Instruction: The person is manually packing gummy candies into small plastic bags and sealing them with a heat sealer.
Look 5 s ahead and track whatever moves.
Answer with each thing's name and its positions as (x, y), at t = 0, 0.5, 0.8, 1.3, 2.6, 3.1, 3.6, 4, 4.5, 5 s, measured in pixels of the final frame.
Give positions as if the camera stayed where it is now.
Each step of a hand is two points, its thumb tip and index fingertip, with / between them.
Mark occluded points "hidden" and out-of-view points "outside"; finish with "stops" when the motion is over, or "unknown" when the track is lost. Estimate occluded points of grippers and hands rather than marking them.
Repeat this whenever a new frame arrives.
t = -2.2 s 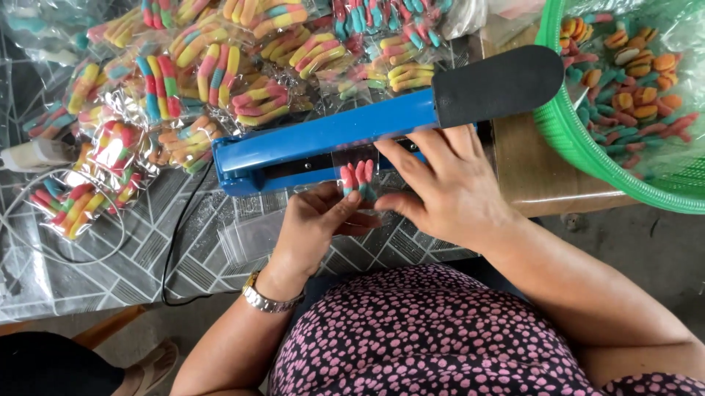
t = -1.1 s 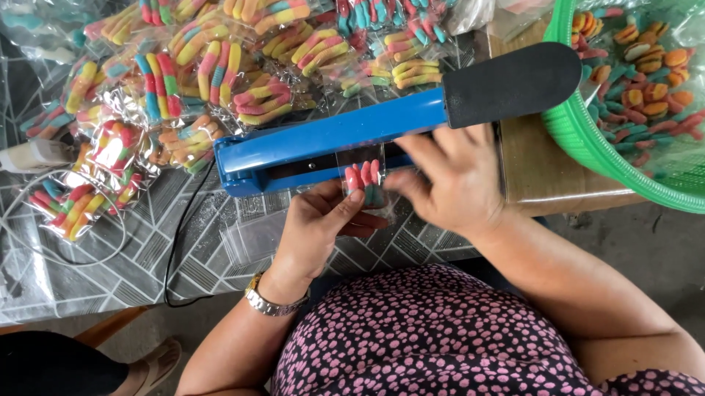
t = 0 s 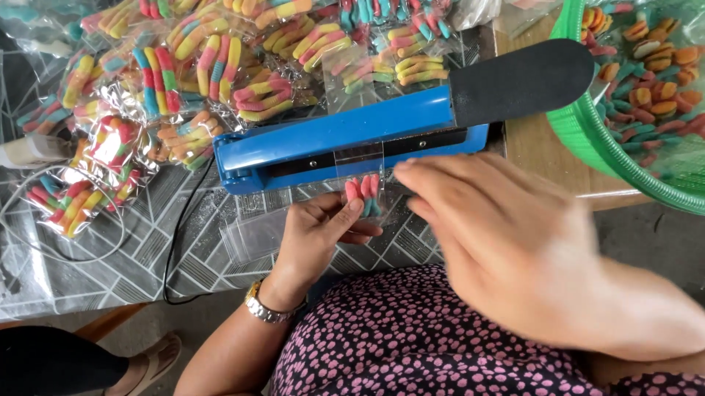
blue heat sealer with black handle: (388, 121) (380, 127) (381, 128) (380, 134) (373, 136) (372, 138) (372, 139) (375, 135) (393, 133) (382, 125)
narrow clear plastic bag with gummies: (360, 171) (361, 171) (362, 172) (362, 171) (365, 169) (366, 169) (366, 171) (368, 172) (370, 181) (366, 181)
left hand: (359, 203)/(371, 201) (362, 209)/(375, 206) (363, 209)/(376, 204) (363, 210)/(373, 201) (367, 198)/(375, 173) (367, 198)/(376, 171) (367, 198)/(376, 176) (369, 198)/(378, 172) (370, 198)/(382, 185) (371, 199)/(376, 172)
right hand: (419, 202)/(406, 179) (407, 29)/outside (405, 43)/(419, 21) (412, 57)/(416, 42) (398, 76)/(399, 52) (397, 79)/(400, 47) (397, 79)/(401, 51) (399, 75)/(405, 58) (454, 52)/(458, 76) (413, 163)/(384, 139)

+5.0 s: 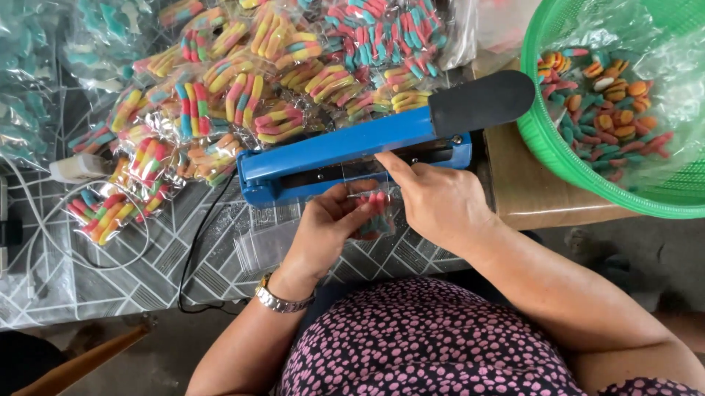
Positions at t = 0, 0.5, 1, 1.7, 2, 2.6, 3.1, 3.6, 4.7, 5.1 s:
narrow clear plastic bag with gummies: (367, 189) (357, 196) (369, 194) (392, 199) (407, 206) (408, 217) (398, 221) (398, 213) stops
left hand: (371, 205)/(376, 183) (371, 206)/(374, 188) (369, 190)/(376, 173) (392, 230)/(383, 161) (387, 260)/(405, 222) (413, 211)/(415, 198) (393, 196)/(396, 198) (394, 196)/(391, 201) (399, 198)/(395, 202) (396, 200)/(385, 212)
right hand: (407, 173)/(382, 153) (367, 189)/(347, 166) (421, 177)/(411, 161) (406, 190)/(394, 179) (423, 184)/(422, 177) (431, 179)/(435, 183) (629, 105)/(624, 98) (615, 124)/(594, 102) (594, 135)/(588, 132) (616, 143)/(608, 141)

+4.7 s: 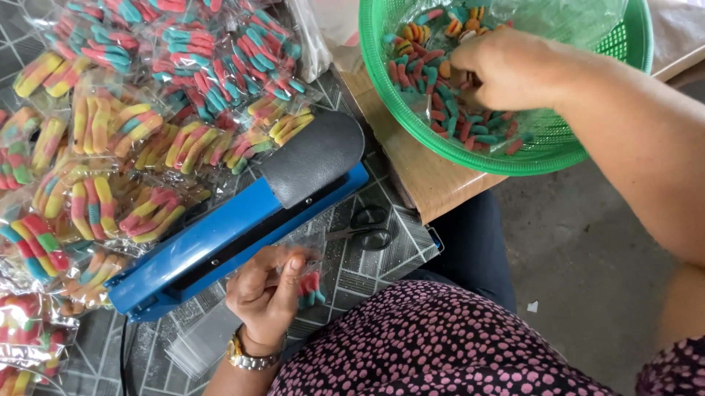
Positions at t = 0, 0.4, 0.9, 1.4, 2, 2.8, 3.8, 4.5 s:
left hand: (300, 257)/(300, 260) (299, 259)/(294, 274) (298, 257)/(299, 262) (297, 254)/(300, 252) stops
right hand: (476, 96)/(471, 94) (501, 94)/(494, 93) (490, 84)/(473, 76) (466, 103)/(473, 87) (489, 87)/(495, 94) (488, 90)/(476, 69) (486, 88)/(467, 98) (482, 105)/(463, 93)

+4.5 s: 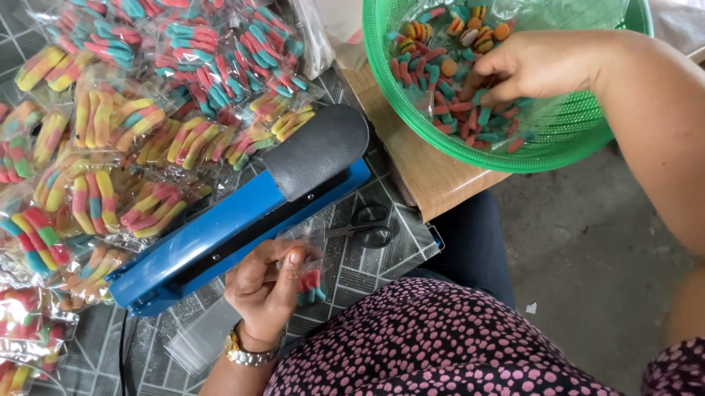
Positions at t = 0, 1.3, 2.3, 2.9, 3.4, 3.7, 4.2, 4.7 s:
narrow clear plastic bag with gummies: (308, 263) (310, 269) (338, 267) (336, 262) (333, 263) (328, 260) (324, 267) (327, 271)
bunch of pink and blue gummy worms: hidden (498, 81) (371, 224) (369, 231) (340, 230) (336, 236) (330, 240) (333, 243)
left hand: (298, 254)/(301, 250) (307, 254)/(306, 246) (335, 266)/(346, 241) (332, 258)/(343, 236) (344, 258)/(343, 223) (344, 258)/(343, 220) (337, 251)/(331, 215) (347, 254)/(317, 198)
right hand: (484, 104)/(465, 92) (501, 88)/(491, 68) (376, 235)/(354, 225) (382, 228)/(360, 236) (350, 229)/(322, 205) (347, 221)/(330, 216) (341, 228)/(325, 229) (340, 232)/(337, 228)

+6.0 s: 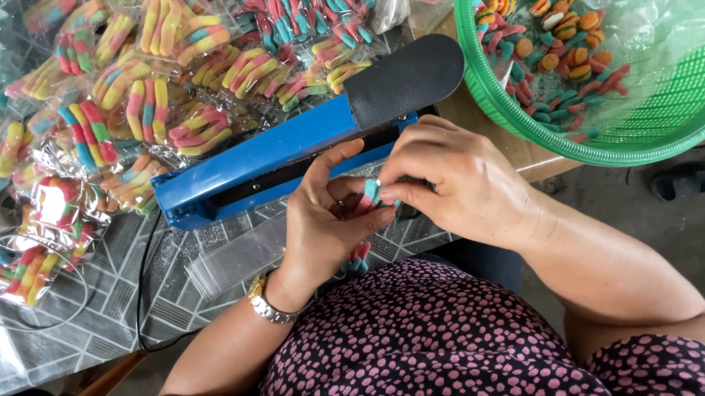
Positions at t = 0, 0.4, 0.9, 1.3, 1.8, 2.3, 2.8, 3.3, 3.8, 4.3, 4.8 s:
blue heat sealer with black handle: (306, 133) (306, 133) (306, 133) (306, 133) (306, 133) (306, 133) (306, 133) (306, 133) (316, 139) (320, 146) (314, 155)
narrow clear plastic bag with gummies: (367, 225) (369, 228) (390, 233) (388, 231) (360, 231) (321, 207) (324, 208) (327, 207) stops
bunch of pink and blue gummy worms: (372, 197) (378, 208) (387, 233) (385, 232) (360, 226) (335, 204) (316, 188) stops
left hand: (394, 210)/(363, 148) (400, 229)/(397, 211) (390, 246)/(395, 218) (385, 246)/(387, 221) (351, 225)/(360, 205) (304, 185)/(327, 210) (320, 202)/(317, 205) (325, 207)/(324, 215) (322, 203)/(325, 208) (322, 202)/(321, 214) (328, 213)/(342, 200)
right hand: (377, 193)/(385, 184) (383, 193)/(386, 191) (418, 237)/(422, 237) (400, 257)/(396, 171) (359, 201)/(346, 201) (308, 220)/(304, 191) (323, 231)/(311, 156) (292, 316)/(303, 301) (292, 83)/(319, 32) (307, 85)/(318, 50) (312, 90)/(321, 63)

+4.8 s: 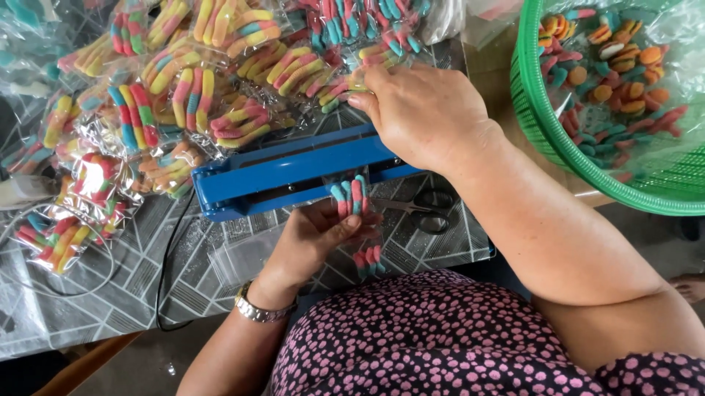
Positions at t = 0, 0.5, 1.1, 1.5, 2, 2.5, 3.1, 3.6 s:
blue heat sealer with black handle: (347, 160) (345, 161) (344, 161) (344, 161) (344, 162) (352, 149) stops
right hand: (358, 98)/(368, 70) (359, 98)/(366, 64) (359, 101)/(362, 68) (358, 103)/(362, 69) (358, 104)/(364, 72) (362, 80)/(381, 75) (398, 189)/(378, 171) (363, 185)/(339, 170)

